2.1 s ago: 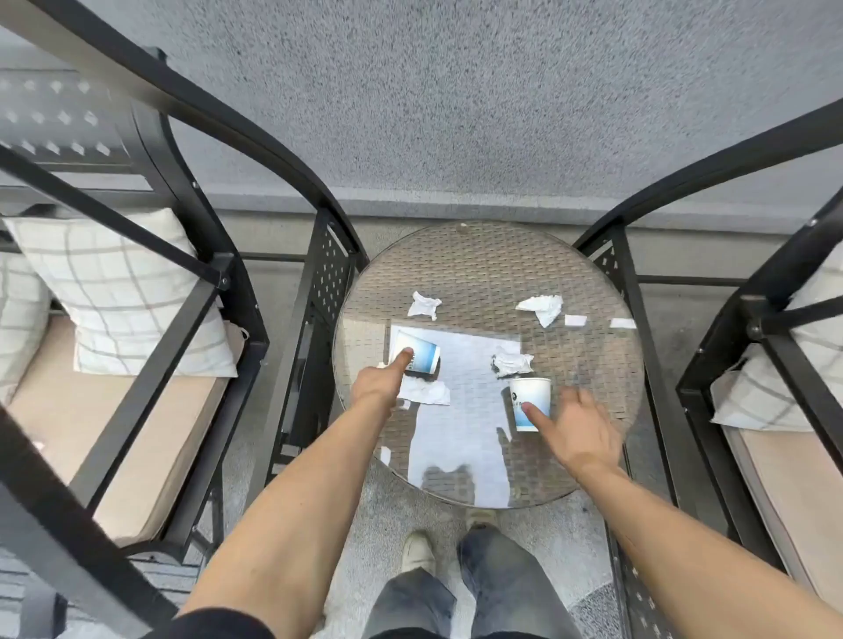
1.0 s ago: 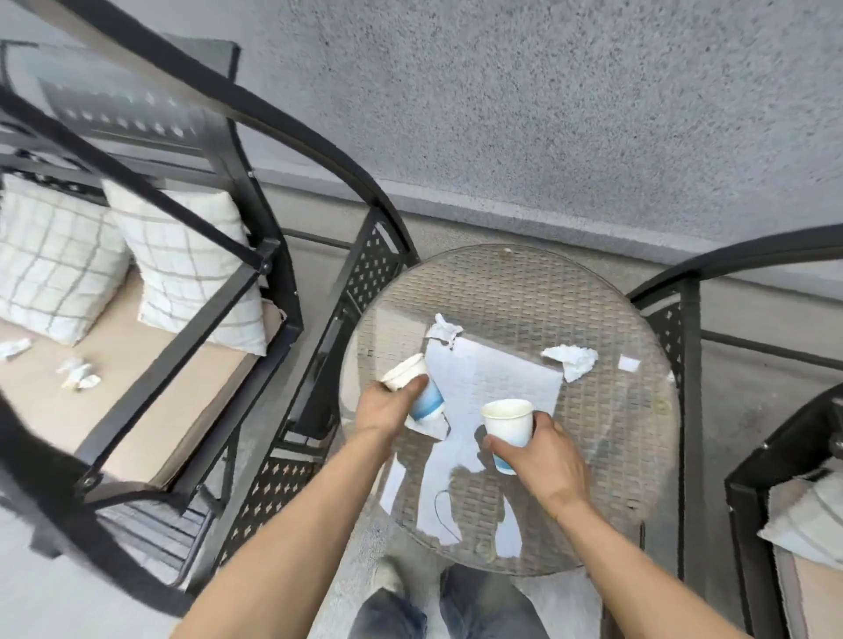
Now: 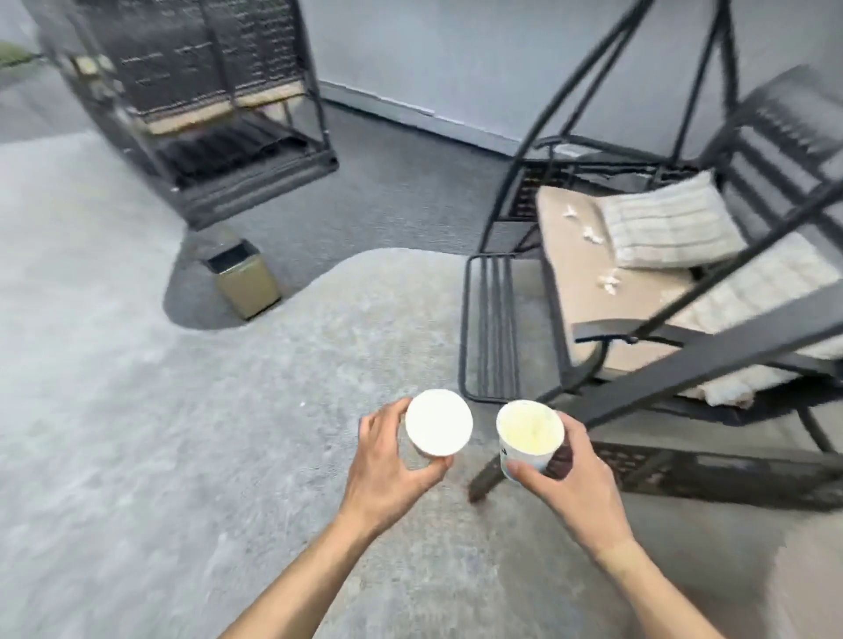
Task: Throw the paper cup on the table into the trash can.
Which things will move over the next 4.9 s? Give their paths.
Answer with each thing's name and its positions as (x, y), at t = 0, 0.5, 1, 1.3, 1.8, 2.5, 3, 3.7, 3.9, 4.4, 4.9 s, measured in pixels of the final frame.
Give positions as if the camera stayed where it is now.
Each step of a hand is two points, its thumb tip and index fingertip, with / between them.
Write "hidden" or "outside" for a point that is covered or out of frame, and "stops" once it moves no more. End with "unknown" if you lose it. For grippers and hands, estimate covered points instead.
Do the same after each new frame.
white and blue paper cup: (439, 424) (210, 420) (218, 307) (193, 267) (121, 217) (133, 159) (140, 146) (146, 173) (164, 193) (213, 250) (228, 266)
stained white and blue paper cup: (529, 437) (307, 387) (309, 276) (279, 242) (198, 193) (188, 145) (188, 132) (188, 157) (202, 180) (235, 238) (242, 257)
left hand: (442, 458)/(408, 402) (239, 439)/(182, 412) (244, 313)/(198, 304) (216, 270)/(175, 273) (141, 222)/(108, 219) (149, 164)/(122, 161) (152, 148)/(127, 149) (154, 172)/(140, 178) (170, 193)/(159, 195) (217, 245)/(209, 254) (232, 261)/(224, 272)
right hand: (500, 472)/(533, 416) (298, 423)/(314, 366) (301, 299)/(314, 260) (276, 264)/(285, 230) (194, 211)/(206, 183) (187, 160)/(196, 142) (186, 145)/(194, 130) (184, 165)/(197, 157) (196, 184)/(211, 180) (228, 239)/(242, 237) (236, 258)/(250, 256)

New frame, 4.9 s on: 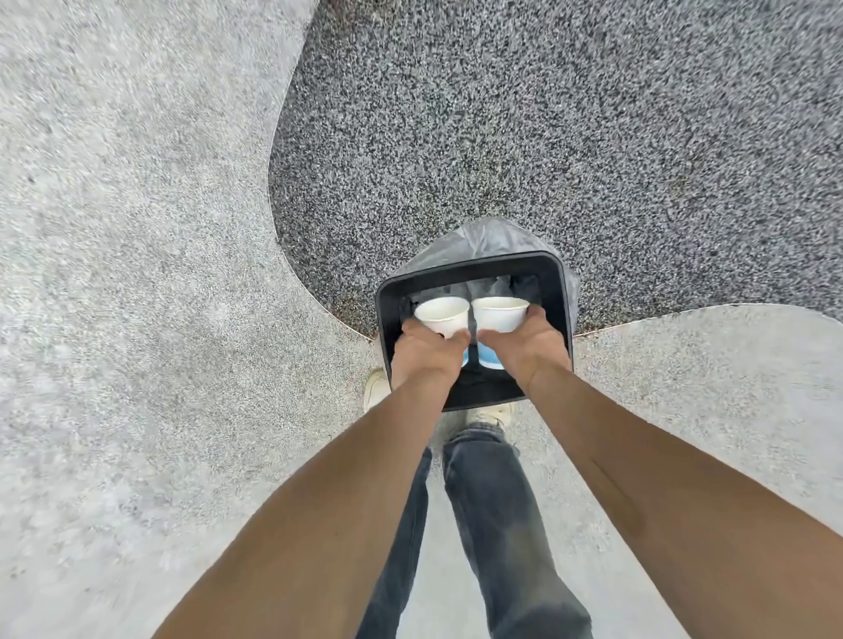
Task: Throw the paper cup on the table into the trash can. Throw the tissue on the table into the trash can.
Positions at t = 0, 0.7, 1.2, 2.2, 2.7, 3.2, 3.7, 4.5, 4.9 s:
white and blue paper cup: (444, 323) (499, 457) hidden hidden hidden hidden hidden hidden hidden
stained white and blue paper cup: (499, 327) (461, 363) (461, 363) hidden hidden hidden hidden hidden hidden
left hand: (464, 330)/(421, 335) (674, 480)/(541, 289) unknown
right hand: (480, 331)/(523, 317) outside unknown

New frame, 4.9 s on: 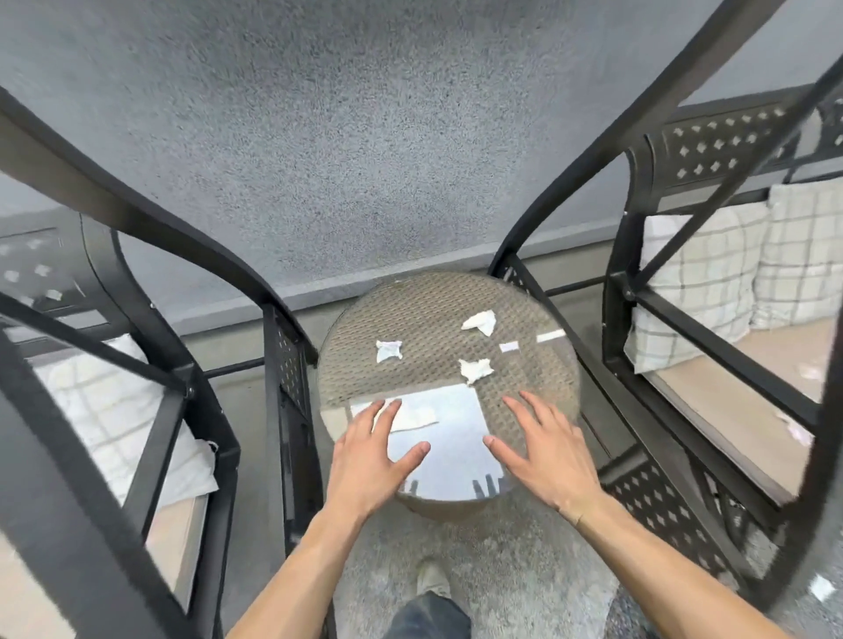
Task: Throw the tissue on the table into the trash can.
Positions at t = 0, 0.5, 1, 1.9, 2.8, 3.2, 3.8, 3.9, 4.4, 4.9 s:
long white tissue: (406, 418) (406, 418) (406, 418) (404, 359) (408, 347) (382, 321) (343, 439) (323, 511) outside hidden
small crumpled white tissue: (389, 350) (389, 350) (389, 350) (389, 350) (397, 346) (370, 327) (329, 461) (309, 541) outside hidden
crumpled white tissue: (476, 370) (476, 370) (476, 370) (473, 340) (479, 327) (449, 291) (408, 371) (383, 414) outside hidden
crumpled white tissue: (481, 321) (481, 321) (481, 321) (481, 321) (468, 327) (436, 296) (389, 382) (364, 429) outside hidden
left hand: (424, 438)/(395, 394) (413, 395)/(383, 378) (417, 405)/(375, 402) (391, 364)/(392, 355) (396, 348)/(396, 340) (372, 332)/(371, 324) (333, 471)/(336, 460) (317, 542)/(318, 531) outside unknown
right hand: (488, 432)/(505, 391) (477, 373)/(483, 344) (481, 363)/(471, 349) (478, 342)/(473, 339) (477, 328)/(468, 319) (446, 297)/(440, 291) (399, 387)/(391, 381) (379, 426)/(368, 422) outside unknown

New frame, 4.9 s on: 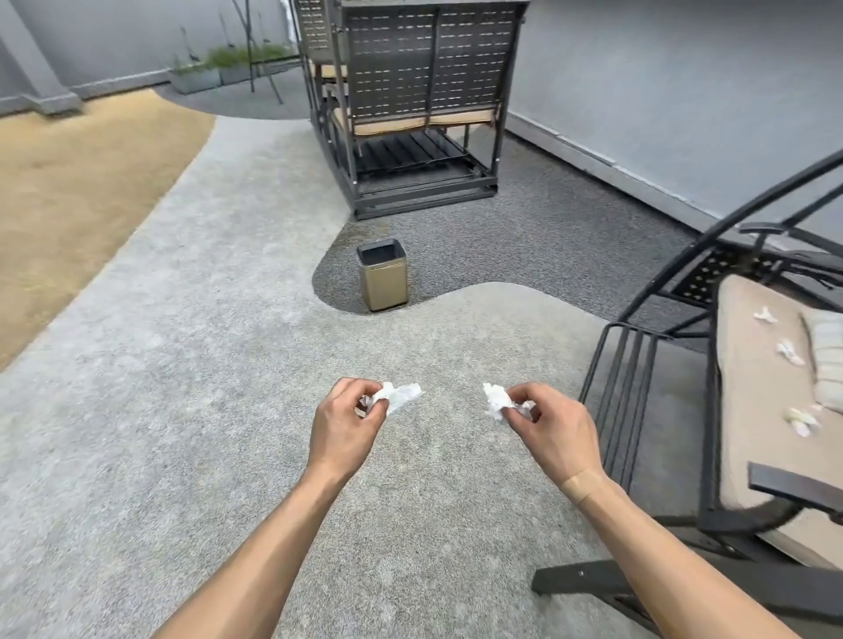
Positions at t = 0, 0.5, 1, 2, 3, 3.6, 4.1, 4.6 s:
long white tissue: (402, 395) (347, 318) (364, 237) (340, 164) (362, 169) (370, 244) (373, 254) (373, 254)
small crumpled white tissue: (382, 395) (331, 321) (351, 239) (332, 165) (357, 170) (367, 244) (371, 252) (371, 252)
crumpled white tissue: (511, 408) (439, 311) (442, 239) (395, 179) (402, 190) (396, 260) (390, 270) (390, 270)
crumpled white tissue: (498, 399) (426, 306) (431, 235) (389, 177) (397, 189) (392, 259) (389, 266) (389, 266)
left hand: (386, 401)/(385, 397) (335, 321)/(335, 317) (353, 241)/(353, 238) (334, 165)/(334, 164) (357, 169)/(354, 169) (366, 244)/(365, 245) (368, 247)/(365, 249) (379, 176)/(376, 172)
right hand: (505, 411)/(506, 400) (430, 303)/(430, 297) (435, 227)/(435, 223) (386, 166)/(386, 163) (395, 171)/(395, 170) (390, 242)/(390, 242) (390, 244)/(389, 240) (395, 173)/(398, 167)

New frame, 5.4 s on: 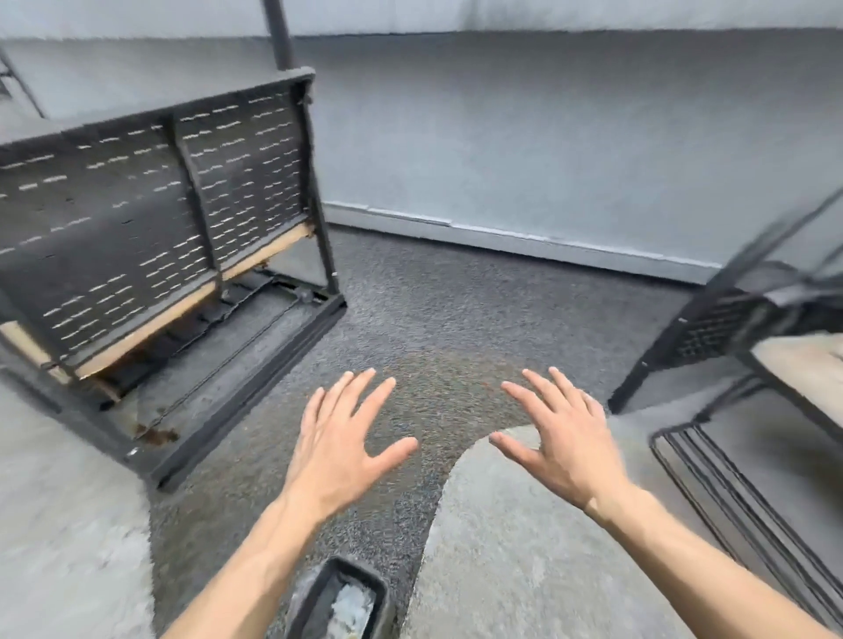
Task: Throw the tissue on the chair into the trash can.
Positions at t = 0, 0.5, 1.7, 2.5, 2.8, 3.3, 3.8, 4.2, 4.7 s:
left hand: (409, 437)/(389, 376) (796, 622)/(788, 510) unknown
right hand: (494, 436)/(505, 385) outside unknown

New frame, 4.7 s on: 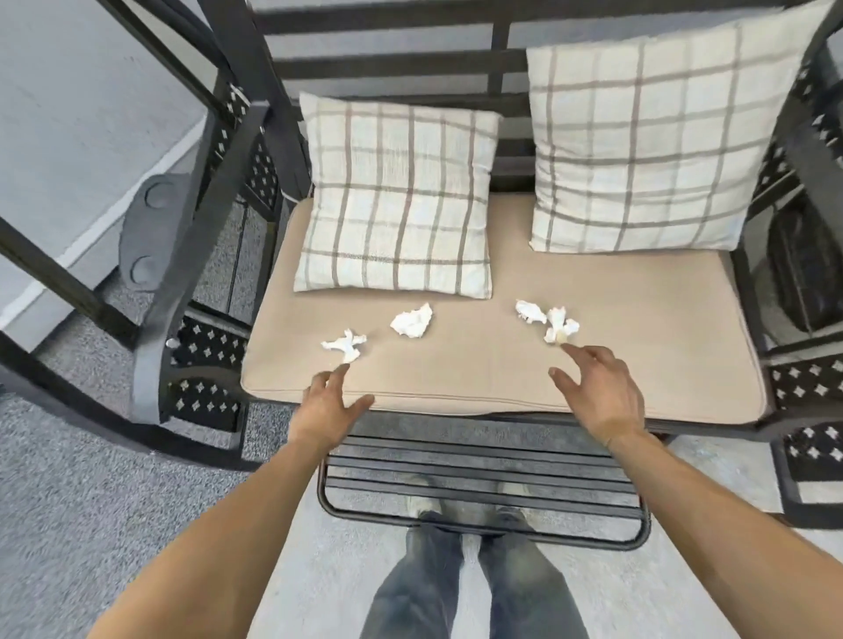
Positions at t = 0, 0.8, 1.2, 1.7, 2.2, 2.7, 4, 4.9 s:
small twisted white tissue: (345, 345) (367, 341) (401, 319) (432, 336) (420, 341) (343, 312) hidden hidden
crumpled white tissue wad: (412, 321) (412, 321) (412, 321) (427, 322) (429, 332) (365, 295) hidden hidden
long twisted white tissue: (548, 320) (540, 319) (518, 309) (493, 308) (494, 333) (442, 271) hidden hidden
left hand: (370, 392)/(344, 361) (356, 347)/(359, 343) (403, 319)/(404, 319) (414, 333)/(419, 334) (412, 332)/(419, 328) (334, 310)/(348, 293) unknown
right hand: (556, 365)/(569, 342) (561, 338)/(561, 334) (530, 324)/(528, 324) (500, 325)/(496, 327) (495, 342)/(492, 329) (446, 292)/(441, 286) unknown

